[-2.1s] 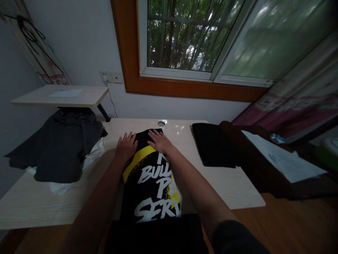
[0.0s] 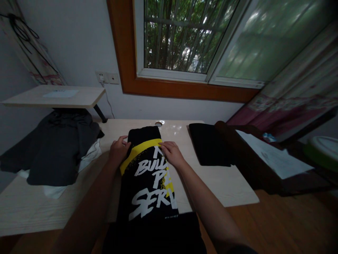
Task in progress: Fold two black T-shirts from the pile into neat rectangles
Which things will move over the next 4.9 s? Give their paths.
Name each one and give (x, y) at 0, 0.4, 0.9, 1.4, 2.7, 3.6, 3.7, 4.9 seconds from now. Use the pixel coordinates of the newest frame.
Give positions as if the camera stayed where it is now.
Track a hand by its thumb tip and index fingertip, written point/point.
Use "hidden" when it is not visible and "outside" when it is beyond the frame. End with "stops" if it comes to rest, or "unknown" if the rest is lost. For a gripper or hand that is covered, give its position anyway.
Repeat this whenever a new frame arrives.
black T-shirt with white and yellow print: (148, 178) (149, 178) (147, 171) (148, 165) stops
left hand: (130, 143)/(128, 137) (132, 155)/(130, 141) (130, 148)/(128, 138) (131, 136)/(130, 131) (131, 140)/(130, 132) (133, 148)/(136, 141) (130, 151)/(134, 145) (132, 168)/(143, 160)
right hand: (162, 146)/(159, 145) (163, 148)/(160, 152) (161, 141)/(158, 144) (162, 133)/(159, 132) (164, 139)/(162, 139) (164, 145)/(162, 137) (165, 147)/(163, 140) (170, 160)/(163, 157)

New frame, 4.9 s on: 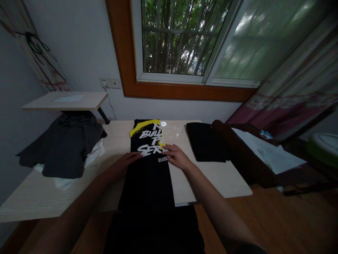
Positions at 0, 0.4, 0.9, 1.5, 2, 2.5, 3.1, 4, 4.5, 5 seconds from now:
black T-shirt with white and yellow print: (148, 161) (149, 161) (148, 161) (148, 161) (147, 156) (148, 150) (148, 154) (147, 154) (143, 161) (145, 160)
left hand: (133, 164)/(142, 156) (130, 156)/(140, 151) (129, 163)/(139, 162) (131, 168)/(140, 165) (131, 158)/(135, 159) (134, 155)/(132, 143) (133, 160)/(133, 147) (130, 156)/(128, 143) (123, 160)/(135, 154) (128, 146)/(130, 144)
right hand: (168, 157)/(162, 154) (168, 157)/(162, 155) (167, 160)/(160, 155) (162, 167)/(158, 165) (165, 153)/(163, 155) (164, 151)/(164, 144) (167, 162)/(166, 145) (169, 160)/(166, 149) (163, 168)/(155, 160) (162, 143)/(161, 142)

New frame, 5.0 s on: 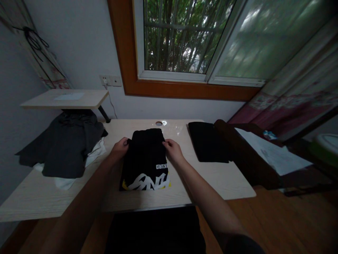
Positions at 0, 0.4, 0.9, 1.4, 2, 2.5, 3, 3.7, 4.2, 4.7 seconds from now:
black T-shirt with white and yellow print: (146, 159) (146, 159) (145, 160) (145, 159) (146, 159) (145, 159) (147, 169) (147, 169) (149, 164) (148, 163)
left hand: (129, 146)/(131, 143) (129, 143)/(128, 138) (134, 145)/(129, 133) (132, 138)/(128, 134) (134, 145)/(128, 134) (133, 156)/(128, 141) (132, 161)/(129, 145) (136, 145)/(131, 134) (136, 137)/(132, 131) (133, 136)/(132, 130)
right hand: (163, 142)/(162, 141) (163, 147)/(163, 138) (159, 142)/(160, 133) (161, 138)/(163, 131) (161, 142)/(162, 133) (162, 153)/(164, 142) (165, 161)/(164, 150) unknown

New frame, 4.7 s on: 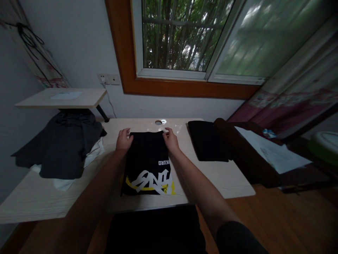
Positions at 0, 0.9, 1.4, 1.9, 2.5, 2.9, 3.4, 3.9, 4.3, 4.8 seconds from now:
black T-shirt with white and yellow print: (148, 162) (148, 162) (148, 163) (148, 163) (148, 149) (148, 149) (149, 150) (148, 151) stops
left hand: (133, 136)/(131, 129) (137, 152)/(139, 143) (129, 162)/(130, 151) (135, 158)/(130, 144) (134, 144)/(130, 136) (133, 154)/(129, 143) (131, 171)/(130, 155) (130, 171)/(126, 156) (128, 171)/(125, 155) (143, 158)/(146, 149)
right hand: (164, 134)/(165, 128) (159, 151)/(160, 141) (167, 156)/(166, 146) (166, 155)/(166, 145) (166, 142)/(165, 136) (167, 151)/(167, 143) (167, 163)/(166, 152) (168, 167)/(168, 155) (172, 176)/(166, 161) (156, 154)/(152, 147)

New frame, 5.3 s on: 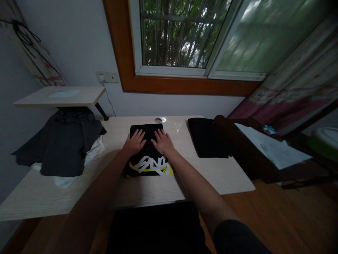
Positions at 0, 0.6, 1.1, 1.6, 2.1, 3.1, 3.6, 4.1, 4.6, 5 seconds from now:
left hand: (145, 141)/(146, 133) (137, 135)/(136, 128) (128, 144)/(131, 134) (122, 161)/(135, 155) (123, 167)/(132, 162) (123, 160)/(127, 151) (133, 150)/(127, 140) (133, 144)/(124, 135) (138, 145)/(129, 133) (139, 143)/(126, 134)
right hand: (152, 140)/(155, 132) (158, 137)/(160, 130) (168, 142)/(165, 135) (170, 152)/(164, 146) (171, 156)/(165, 152) (175, 154)/(166, 151) (166, 146)/(166, 139) (158, 144)/(162, 146) (162, 142)/(167, 144) (161, 142)/(167, 143)

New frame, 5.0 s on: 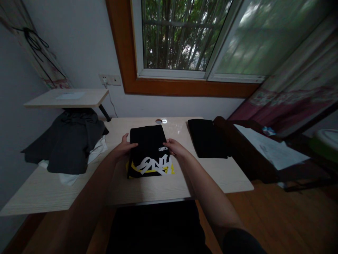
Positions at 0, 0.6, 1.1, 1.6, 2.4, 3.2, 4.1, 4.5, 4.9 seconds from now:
black T-shirt with white and yellow print: (149, 151) (149, 151) (148, 119) (148, 147) (150, 158) (151, 155) stops
left hand: (140, 143)/(127, 134) (139, 143)/(130, 132) (133, 127)/(127, 111) unknown
right hand: (162, 143)/(167, 144) (165, 142)/(170, 143) (168, 127)/(170, 126) (165, 149)/(167, 141) (161, 144)/(163, 139) (165, 140)/(166, 137) (150, 152)/(149, 144) (155, 151)/(155, 140) (169, 148)/(168, 140)

